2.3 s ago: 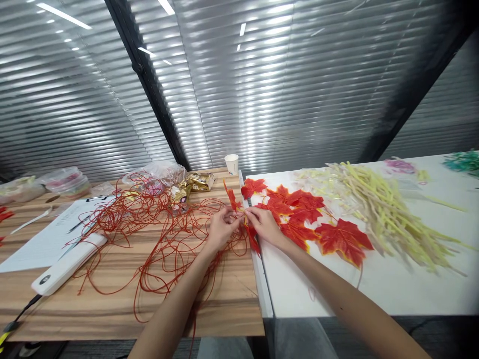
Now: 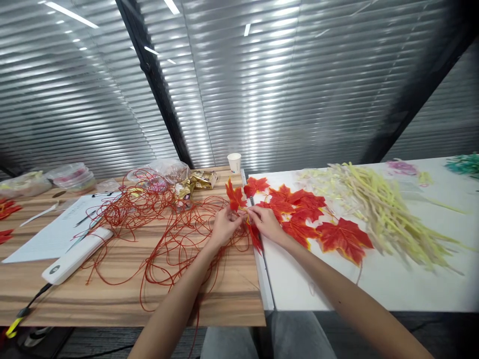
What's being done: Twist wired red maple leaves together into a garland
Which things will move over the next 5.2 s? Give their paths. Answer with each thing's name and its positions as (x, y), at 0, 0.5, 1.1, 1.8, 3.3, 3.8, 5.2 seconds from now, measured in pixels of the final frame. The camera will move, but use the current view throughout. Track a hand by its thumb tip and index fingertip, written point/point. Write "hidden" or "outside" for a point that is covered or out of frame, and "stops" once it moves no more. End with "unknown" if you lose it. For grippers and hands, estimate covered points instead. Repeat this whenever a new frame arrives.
joined pair of red maple leaves: (244, 214) (244, 213) (244, 214) (241, 217) (242, 224) (243, 224) (239, 221)
left hand: (246, 216)/(243, 213) (246, 217)/(243, 216) (247, 216)/(243, 217) (244, 215)/(242, 213) (243, 219)/(244, 218) (243, 216)/(244, 217) (237, 207)/(238, 217)
right hand: (249, 211)/(247, 218) (249, 212)/(244, 214) (248, 212)/(244, 215) (249, 211)/(246, 219) (247, 219)/(245, 219) (247, 219)/(245, 220) (244, 221)/(241, 217)

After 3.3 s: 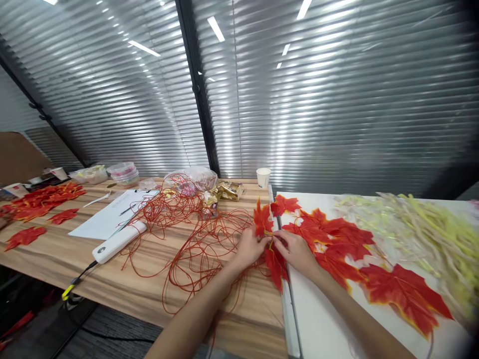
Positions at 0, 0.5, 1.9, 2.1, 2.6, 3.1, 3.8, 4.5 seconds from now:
joined pair of red maple leaves: (269, 242) (270, 242) (265, 238) (266, 237) (269, 242) (270, 241) (272, 237) (276, 235)
left hand: (271, 237)/(271, 235) (271, 234)/(271, 235) (266, 224)/(265, 234) (266, 223)/(265, 235) (272, 229)/(265, 234) (271, 229)/(270, 234) (274, 232)/(271, 234) (271, 230)/(277, 230)

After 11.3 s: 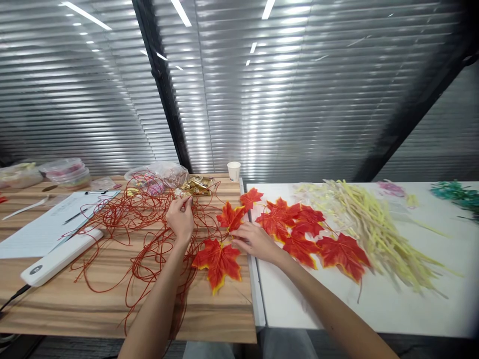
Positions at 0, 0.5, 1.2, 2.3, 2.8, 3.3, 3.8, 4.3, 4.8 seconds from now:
joined pair of red maple leaves: (223, 243) (223, 241) (232, 226) (236, 221) (241, 225) (240, 224) (245, 228) (248, 226) (250, 225)
left hand: (191, 198)/(191, 197) (192, 198)/(192, 197) (189, 200)/(186, 192) (241, 221)/(240, 220) (241, 222)/(240, 221) (240, 221)/(244, 221) (239, 225)/(247, 222) (238, 221)/(243, 218) (241, 222)/(243, 222)
right hand: (235, 241)/(230, 237) (235, 237)/(227, 237) (245, 221)/(239, 219) (244, 221)/(245, 215) (245, 223)/(246, 218) (245, 222)/(245, 216) (247, 218)/(243, 218) (252, 212)/(248, 219) (255, 210)/(251, 218)

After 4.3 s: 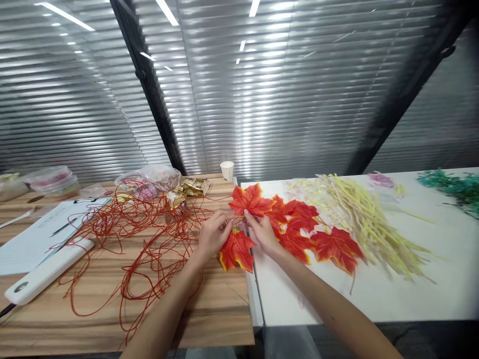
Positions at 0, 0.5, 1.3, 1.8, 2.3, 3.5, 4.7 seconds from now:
joined pair of red maple leaves: (242, 227) (244, 226) (234, 225) (236, 222) (232, 226) (232, 223) (243, 211)
right hand: (245, 212)/(241, 220) (248, 210)/(244, 218) (238, 221)/(236, 218) (237, 221)/(233, 221) (239, 222)/(235, 223) (238, 222)/(237, 224) (249, 209)/(247, 211)

